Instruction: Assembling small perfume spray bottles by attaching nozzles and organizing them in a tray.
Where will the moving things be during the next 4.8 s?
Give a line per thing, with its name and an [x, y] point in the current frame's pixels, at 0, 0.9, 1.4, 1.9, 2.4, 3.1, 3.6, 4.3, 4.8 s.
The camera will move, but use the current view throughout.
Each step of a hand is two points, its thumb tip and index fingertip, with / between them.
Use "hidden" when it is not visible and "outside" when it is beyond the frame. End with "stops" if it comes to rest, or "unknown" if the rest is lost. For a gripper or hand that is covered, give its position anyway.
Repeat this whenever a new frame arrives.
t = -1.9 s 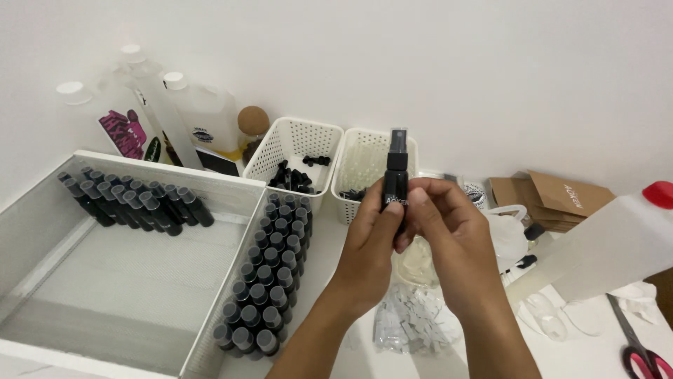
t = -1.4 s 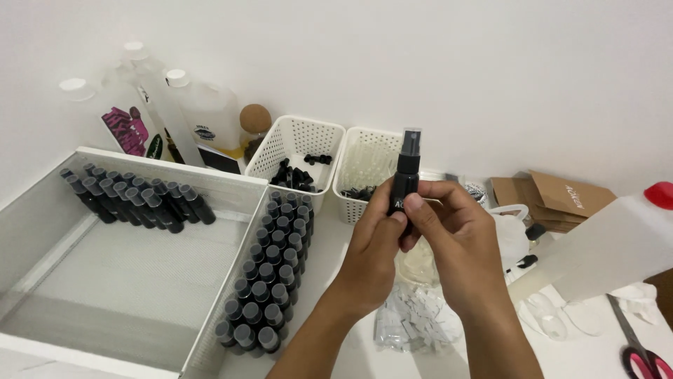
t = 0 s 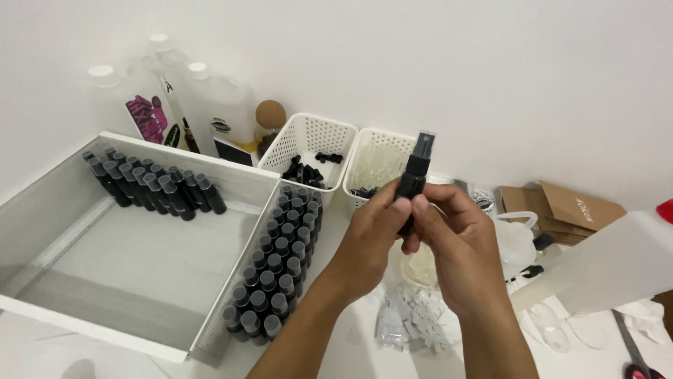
black spray bottle with clear cap: [414, 181] [415, 180] [414, 183] [423, 180] [445, 186] [414, 213] [194, 202] [194, 200] [187, 202]
left hand: [409, 200]/[430, 204] [391, 188]/[422, 182] [390, 189]/[418, 183] [418, 198]/[438, 180] [415, 202]/[440, 169] [435, 230]/[423, 214] [197, 199]/[194, 191] [173, 193]/[182, 174] [209, 226]/[200, 207]
right hand: [418, 201]/[413, 197] [423, 195]/[415, 210] [417, 203]/[415, 196] [420, 214]/[422, 191] [459, 204]/[444, 191] [420, 250]/[424, 214] [475, 261]/[466, 216] [497, 268]/[488, 221] [508, 272]/[497, 263]

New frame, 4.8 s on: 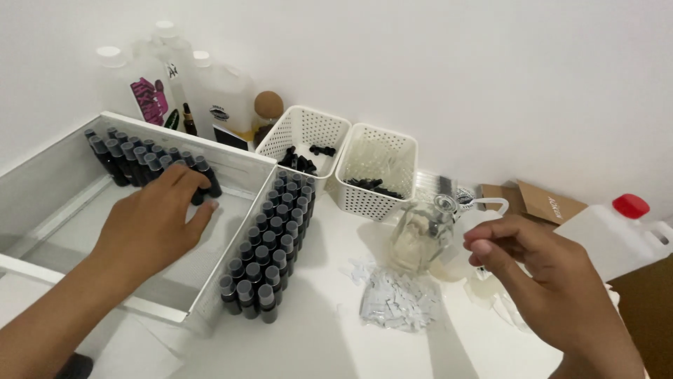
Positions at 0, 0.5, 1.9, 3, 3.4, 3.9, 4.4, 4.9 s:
small clear logo sticker: hidden hidden hidden [435, 298] [429, 254] [394, 195] [403, 173] [399, 167]
white sticker backing paper: hidden hidden hidden [435, 298] [429, 254] [394, 195] [403, 173] [399, 167]
left hand: [212, 206]/[203, 189] [387, 342]/[401, 310] [384, 281]/[389, 277] [355, 260]/[361, 255] [429, 252]/[430, 237] [391, 191]/[391, 189] [392, 181]/[399, 168] [384, 179]/[397, 165]
right hand: [481, 248]/[473, 242] [465, 252]/[460, 243] [430, 307]/[431, 308] [449, 301]/[443, 299] [435, 255]/[449, 254] [399, 196]/[397, 201] [413, 172]/[410, 178] [403, 170]/[401, 170]

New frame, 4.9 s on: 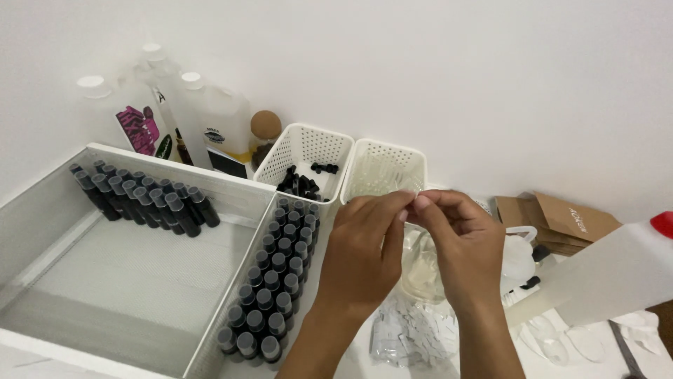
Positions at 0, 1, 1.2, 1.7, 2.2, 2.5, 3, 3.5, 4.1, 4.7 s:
small clear logo sticker: [414, 198] [400, 206] [400, 206] [404, 208] [403, 207] [407, 209] [378, 212] [359, 206] [370, 210] [391, 213]
white sticker backing paper: [414, 198] [400, 206] [400, 206] [404, 208] [403, 207] [407, 209] [392, 222] [369, 300] hidden hidden
left hand: [398, 215]/[412, 197] [391, 214]/[398, 205] [396, 212]/[397, 205] [396, 210]/[402, 207] [395, 210]/[400, 207] [405, 215]/[406, 211] [370, 207]/[371, 215] [349, 198]/[353, 206] [356, 200]/[354, 207] [387, 214]/[384, 216]
right hand: [418, 200]/[416, 200] [406, 212]/[401, 204] [407, 212]/[403, 205] [408, 213]/[406, 207] [408, 213]/[406, 208] [410, 213]/[409, 209] [406, 227]/[406, 228] [381, 292]/[378, 300] [390, 229]/[384, 221] [403, 216]/[388, 222]

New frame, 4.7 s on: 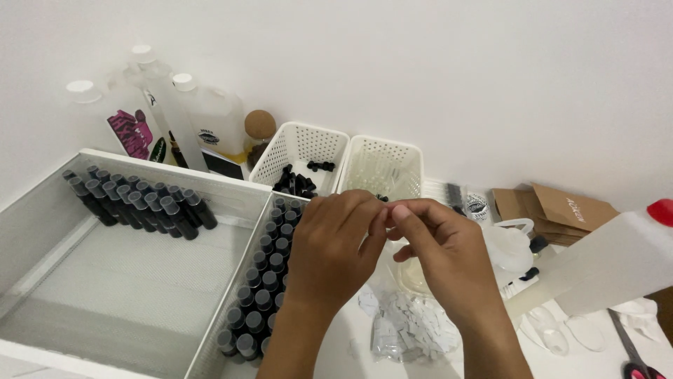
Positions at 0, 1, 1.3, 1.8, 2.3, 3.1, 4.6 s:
black spray bottle with clear cap: [272, 352] [272, 352] [272, 352] [272, 352] [274, 353] [387, 219] [378, 174]
small clear logo sticker: [387, 208] [387, 207] [389, 212] [412, 210] [431, 198] [430, 176] [409, 192]
left hand: [383, 210]/[380, 212] [373, 203]/[374, 214] [380, 208]/[378, 215] [312, 234]/[309, 231] [264, 355]/[260, 336] [368, 204]/[361, 190] [367, 189]/[386, 181]
right hand: [399, 211]/[385, 217] [405, 206]/[399, 212] [401, 209]/[399, 215] [424, 199]/[422, 201] [444, 198]/[441, 197] [405, 235]/[426, 177] [421, 193]/[407, 194]

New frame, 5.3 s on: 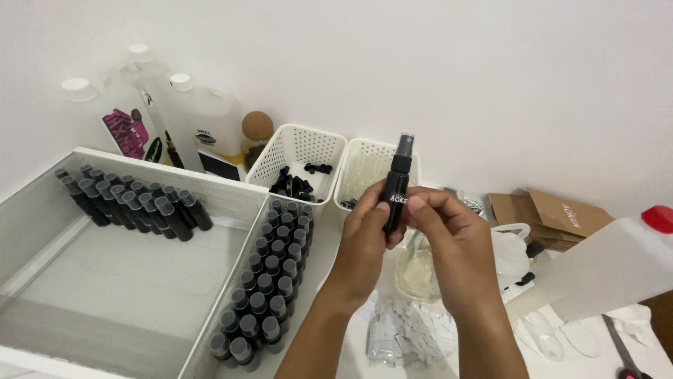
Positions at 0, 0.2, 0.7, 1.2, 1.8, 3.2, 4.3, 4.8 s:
black spray bottle with clear cap: [397, 184] [400, 185] [402, 186] [402, 186] [400, 188] [400, 187] [409, 183] [411, 184]
left hand: [387, 207]/[410, 189] [393, 216]/[420, 193] [399, 213]/[414, 185] [401, 208]/[417, 186] [400, 214]/[411, 186] [397, 209]/[411, 184] [391, 203]/[417, 185] [384, 198]/[411, 183]
right hand: [410, 200]/[401, 201] [411, 203]/[405, 209] [411, 203]/[407, 206] [412, 205]/[408, 207] [412, 205]/[407, 209] [411, 206]/[406, 210] [410, 207]/[415, 192] [397, 214]/[408, 196]

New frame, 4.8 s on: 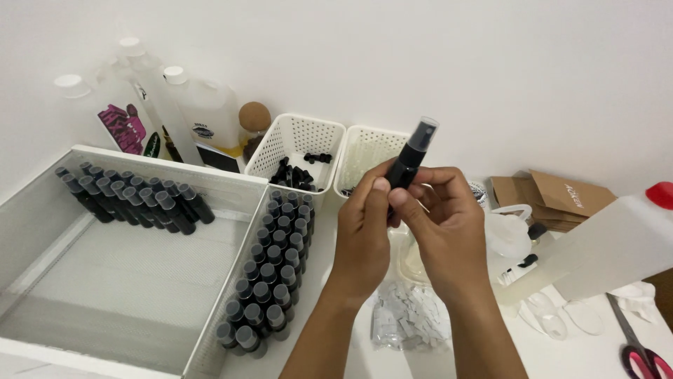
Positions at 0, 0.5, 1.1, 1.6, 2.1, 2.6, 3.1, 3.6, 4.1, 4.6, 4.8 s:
black spray bottle with clear cap: [407, 165] [405, 167] [406, 172] [414, 169] [387, 217] [187, 211] [192, 216] [194, 220] [186, 220] stops
left hand: [381, 182]/[408, 166] [377, 183]/[404, 168] [377, 182]/[407, 174] [385, 176]/[414, 158] [391, 225]/[375, 188] [194, 215]/[187, 203] [181, 216]/[191, 189] [199, 205]/[192, 192] [293, 280]/[293, 265] [363, 358]/[367, 343] [370, 360]/[374, 344]
right hand: [394, 197]/[406, 179] [404, 193]/[409, 180] [400, 200]/[412, 186] [403, 200]/[416, 176] [408, 243]/[403, 209] [448, 238]/[439, 200] [455, 238]/[446, 204] [448, 242]/[440, 208] [460, 281]/[460, 302] [452, 330]/[452, 334] [450, 341]/[444, 339]

